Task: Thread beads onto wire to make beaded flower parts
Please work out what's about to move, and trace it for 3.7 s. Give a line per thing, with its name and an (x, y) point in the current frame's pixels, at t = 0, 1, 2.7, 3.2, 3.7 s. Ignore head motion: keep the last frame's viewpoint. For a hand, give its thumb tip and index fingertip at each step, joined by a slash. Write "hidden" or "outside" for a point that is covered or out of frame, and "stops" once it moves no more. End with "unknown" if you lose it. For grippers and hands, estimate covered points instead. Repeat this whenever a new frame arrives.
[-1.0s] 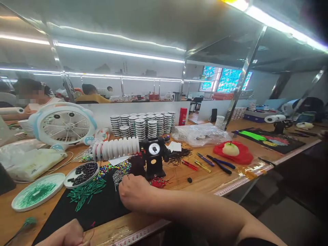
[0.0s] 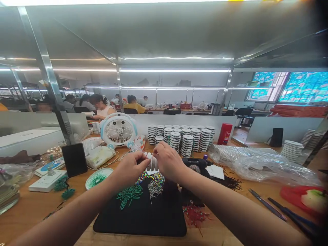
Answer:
black winder crank handle: (210, 186) (210, 186) (210, 186) (211, 184) (214, 191)
thin red thread: (150, 164) (146, 164) (222, 235) outside hidden
left hand: (152, 161)/(147, 169) (150, 176)/(149, 180) unknown
right hand: (157, 156)/(156, 157) (154, 151)/(152, 151) (226, 216)/(225, 225) (216, 188)/(211, 187) (217, 193)/(216, 197)

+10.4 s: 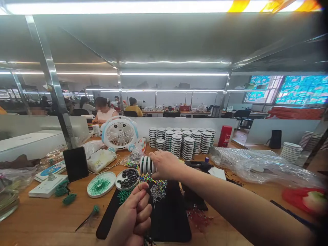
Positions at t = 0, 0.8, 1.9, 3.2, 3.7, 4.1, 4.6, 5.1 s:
bundle of green beaded cords: (148, 198) (147, 164) stops
left hand: (146, 185)/(146, 185) (143, 188)/(151, 191) (136, 191)/(154, 213) (144, 171)/(151, 181) (142, 176)/(137, 164) (148, 169)/(148, 156) (147, 168)/(148, 156) (146, 169)/(147, 157)
right hand: (152, 176)/(152, 161) (155, 177)/(152, 160) (156, 168)/(150, 156) (147, 153)/(154, 156) (147, 154)/(154, 158) (149, 155)/(151, 156) (149, 155)/(150, 157) (149, 150)/(148, 151)

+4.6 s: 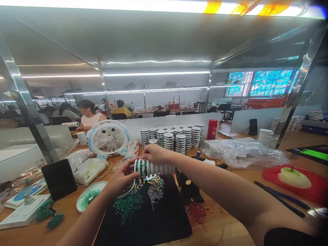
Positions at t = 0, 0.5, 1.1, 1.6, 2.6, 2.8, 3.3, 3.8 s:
right hand: (142, 158)/(144, 159) (141, 152)/(141, 154) (139, 158)/(139, 159) (137, 156)/(138, 157) (136, 147)/(133, 147) (160, 208)/(156, 209) (157, 203)/(156, 203) (156, 193)/(154, 193)

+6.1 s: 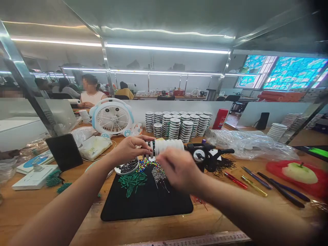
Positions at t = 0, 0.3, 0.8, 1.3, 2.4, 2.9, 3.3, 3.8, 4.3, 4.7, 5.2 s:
row of white spools: (166, 148) (164, 149) (164, 149) (165, 149) (163, 147) (160, 148) (160, 148) (160, 147) (159, 147) (159, 149) (162, 149)
bundle of green beaded cords: (153, 148) (151, 148) (151, 148) (152, 148) (149, 144) (145, 148) (147, 147) (147, 147) (148, 147) (149, 149) (151, 149)
left hand: (152, 151)/(152, 153) (151, 150)/(151, 152) (151, 150)/(151, 152) (151, 152)/(152, 153) (151, 152)/(149, 156) (150, 160)/(152, 128) (150, 157)/(151, 127) (149, 156)/(151, 128) (149, 157)/(151, 128) (151, 158)/(153, 129) (155, 153)/(160, 141)
right hand: (158, 159)/(158, 162) (155, 166)/(155, 168) (155, 163)/(155, 163) (148, 169)/(146, 170) (151, 150)/(152, 154) (152, 149)/(150, 153) (150, 144)/(148, 146) (150, 144)/(147, 147) (148, 143)/(150, 143) (148, 141)/(152, 141) (166, 143)/(163, 143)

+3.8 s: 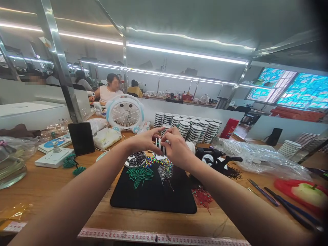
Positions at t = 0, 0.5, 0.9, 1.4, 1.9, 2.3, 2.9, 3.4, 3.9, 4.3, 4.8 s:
bundle of green beaded cords: (160, 144) (161, 145) (163, 147) (165, 147) (169, 149) (165, 147) (167, 143) (166, 142) (166, 142) (166, 142) (163, 140)
left hand: (162, 153)/(165, 127) (162, 154)/(165, 128) (164, 155)/(168, 128) (168, 151)/(174, 141) (170, 142)/(173, 142) (164, 161)/(169, 164) (171, 151)/(170, 152) (170, 150)/(168, 151) (169, 150)/(168, 151) (170, 151)/(170, 151) (170, 152)/(172, 151)
right hand: (164, 143)/(162, 145) (161, 141)/(164, 142) (163, 139)/(166, 139) (179, 143)/(177, 143) (175, 147)/(173, 144) (175, 148)/(173, 143) (167, 168)/(165, 170) (159, 160)/(159, 161) (160, 161)/(160, 162) (156, 169)/(152, 167) (173, 145)/(173, 147)

